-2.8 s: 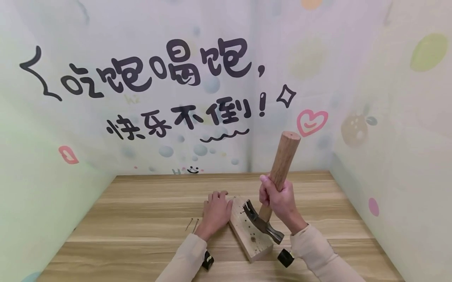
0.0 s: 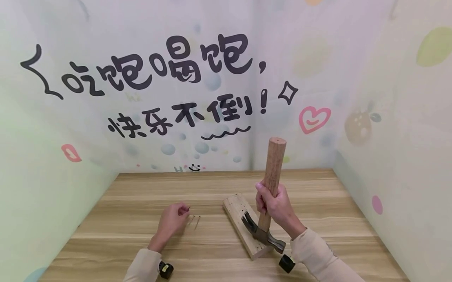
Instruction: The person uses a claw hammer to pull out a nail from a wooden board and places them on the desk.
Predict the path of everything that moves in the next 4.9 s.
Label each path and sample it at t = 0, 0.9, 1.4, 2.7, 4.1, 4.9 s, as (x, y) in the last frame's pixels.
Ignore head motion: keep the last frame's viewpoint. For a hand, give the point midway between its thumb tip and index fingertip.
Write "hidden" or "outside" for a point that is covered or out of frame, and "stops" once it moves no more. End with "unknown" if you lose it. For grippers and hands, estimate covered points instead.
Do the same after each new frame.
claw hammer with wooden handle: (268, 196) (270, 196) (270, 196) (276, 194) (303, 204) (301, 206)
thin metal nail: (187, 209) (187, 217) stops
left hand: (190, 212) (187, 217) (187, 218) (234, 196) stops
right hand: (258, 192) (259, 192) (258, 193) (267, 187) (296, 184) (295, 182)

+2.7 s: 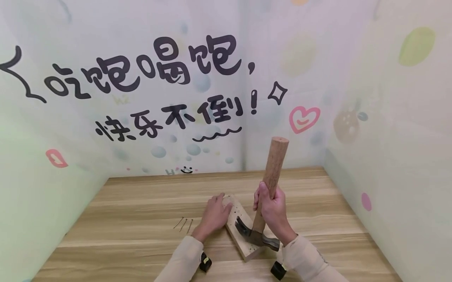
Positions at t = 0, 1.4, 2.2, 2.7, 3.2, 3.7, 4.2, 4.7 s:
claw hammer with wooden handle: (267, 194) (294, 203) (293, 205) (293, 207) (291, 209) stops
right hand: (259, 188) (287, 184) (287, 182) (286, 186) (286, 193) (286, 197) stops

